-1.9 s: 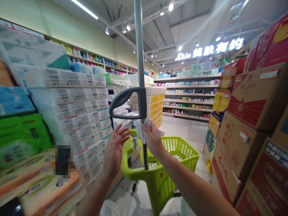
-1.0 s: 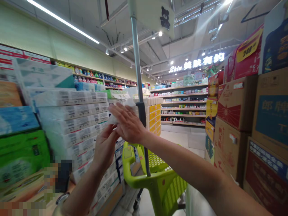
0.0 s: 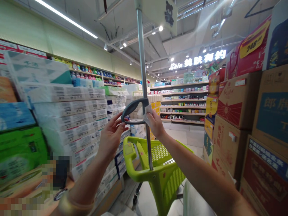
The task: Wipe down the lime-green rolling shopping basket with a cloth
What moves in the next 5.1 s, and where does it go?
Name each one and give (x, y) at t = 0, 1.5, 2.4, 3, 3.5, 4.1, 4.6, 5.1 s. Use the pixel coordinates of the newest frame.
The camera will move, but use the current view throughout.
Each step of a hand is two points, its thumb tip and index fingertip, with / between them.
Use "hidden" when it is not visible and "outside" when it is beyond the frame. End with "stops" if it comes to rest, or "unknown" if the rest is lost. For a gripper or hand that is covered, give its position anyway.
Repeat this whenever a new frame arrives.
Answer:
lime-green rolling shopping basket: (160, 165) (159, 158) (157, 156) (156, 157) stops
white wiping cloth: (148, 114) (148, 158) (145, 161) (145, 167) (146, 169) (147, 167) (151, 172) (151, 171)
left hand: (128, 122)/(123, 112) (149, 148)/(150, 145) (150, 152)/(150, 148) (148, 153)/(148, 149) (149, 153)/(148, 150) (147, 161)/(146, 160) (146, 166)/(145, 167) (147, 165)/(145, 167)
right hand: (149, 112)/(145, 110) (146, 155)/(143, 151) (144, 157)/(141, 154) (143, 164)/(140, 157) (146, 168)/(142, 165) (145, 168)/(146, 169) (148, 162)/(148, 147) (148, 155)/(146, 156)

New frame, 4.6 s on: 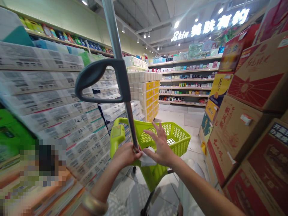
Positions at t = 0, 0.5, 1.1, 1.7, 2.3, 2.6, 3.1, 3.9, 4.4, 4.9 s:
white wiping cloth: (147, 158) (147, 158) (146, 159) (147, 149) (148, 152) (143, 153) hidden hidden (144, 152) (145, 149)
left hand: (141, 153)/(140, 154) (142, 153)/(140, 153) (142, 153)/(141, 154) (142, 146)/(139, 147) (143, 147)/(139, 151) (142, 145)/(137, 150) (141, 144)/(137, 149) stops
right hand: (143, 150)/(143, 133) (142, 144)/(140, 146) (153, 160)/(140, 154) (151, 153)/(148, 150) (145, 151)/(144, 152) (140, 151)/(139, 152) (143, 150)/(140, 148) (151, 146)/(149, 150) (145, 149)/(142, 151) (144, 148)/(141, 149)

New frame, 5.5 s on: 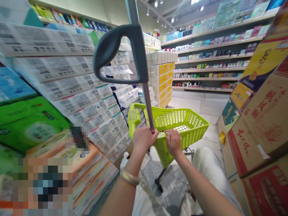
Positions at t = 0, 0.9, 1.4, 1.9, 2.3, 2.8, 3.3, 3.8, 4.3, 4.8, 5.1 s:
white wiping cloth: (160, 136) (160, 136) (157, 139) (162, 138) (169, 137) (170, 136) (167, 136) (165, 138) (162, 137) (160, 137) (171, 136)
right hand: (166, 133)/(163, 133) (160, 134)/(158, 136) (157, 141)/(153, 135) (155, 144)/(153, 133) (163, 142)/(160, 132) (166, 141)/(162, 131) (164, 142)/(160, 133) (163, 143)/(158, 134) (159, 144)/(154, 134) (158, 143)/(152, 134) (167, 139)/(162, 132)

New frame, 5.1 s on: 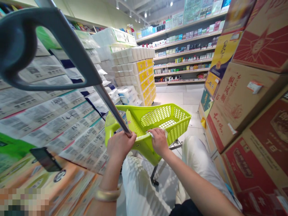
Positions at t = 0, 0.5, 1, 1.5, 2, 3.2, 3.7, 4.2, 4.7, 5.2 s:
white wiping cloth: (156, 134) (151, 135) (148, 135) (140, 139) (160, 132) (167, 134) (158, 137) (153, 139) (156, 138) (157, 138)
left hand: (133, 133)/(131, 137) (130, 133)/(129, 136) (127, 132)/(126, 136) (124, 132)/(107, 123) (144, 141)/(145, 133) (144, 143)/(145, 140) stops
right hand: (153, 138)/(146, 132) (152, 139)/(145, 132) (150, 139)/(143, 133) (140, 143)/(134, 136) (156, 135)/(151, 130) (163, 138)/(158, 131) (157, 141)/(151, 134) (152, 143)/(146, 135) (150, 142)/(144, 136) (150, 142)/(144, 136)

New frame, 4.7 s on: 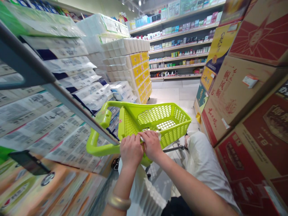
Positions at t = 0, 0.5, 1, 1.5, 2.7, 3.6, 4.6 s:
white wiping cloth: (150, 136) (152, 136) (155, 135) (163, 132) (155, 135) (159, 133) (151, 135)
right hand: (144, 140)/(138, 134) (144, 141)/(138, 135) (146, 139)/(142, 133) (153, 136)/(148, 131) (145, 139)/(141, 134) (156, 137)/(149, 131) (146, 141)/(139, 134)

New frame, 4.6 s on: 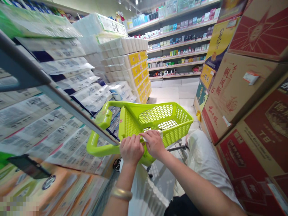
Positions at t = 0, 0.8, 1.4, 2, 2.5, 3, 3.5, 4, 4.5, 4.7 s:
white wiping cloth: (152, 135) (174, 131) (157, 141) (164, 146) (156, 149) (147, 146) (154, 148) (165, 153) (155, 151) (167, 154)
left hand: (137, 142)/(139, 139) (139, 137)/(140, 128) (143, 138)/(145, 138) (142, 140)/(144, 141) (139, 142)/(141, 143) (139, 142)/(142, 142) (140, 142)/(143, 142) stops
right hand: (147, 141)/(140, 135) (168, 134)/(164, 127) (156, 143)/(154, 139) (163, 148)/(160, 144) (157, 152)/(154, 146) (150, 149)/(146, 145) (155, 151)/(151, 145) (166, 156)/(161, 148) (157, 153)/(152, 145) (168, 156)/(162, 148)

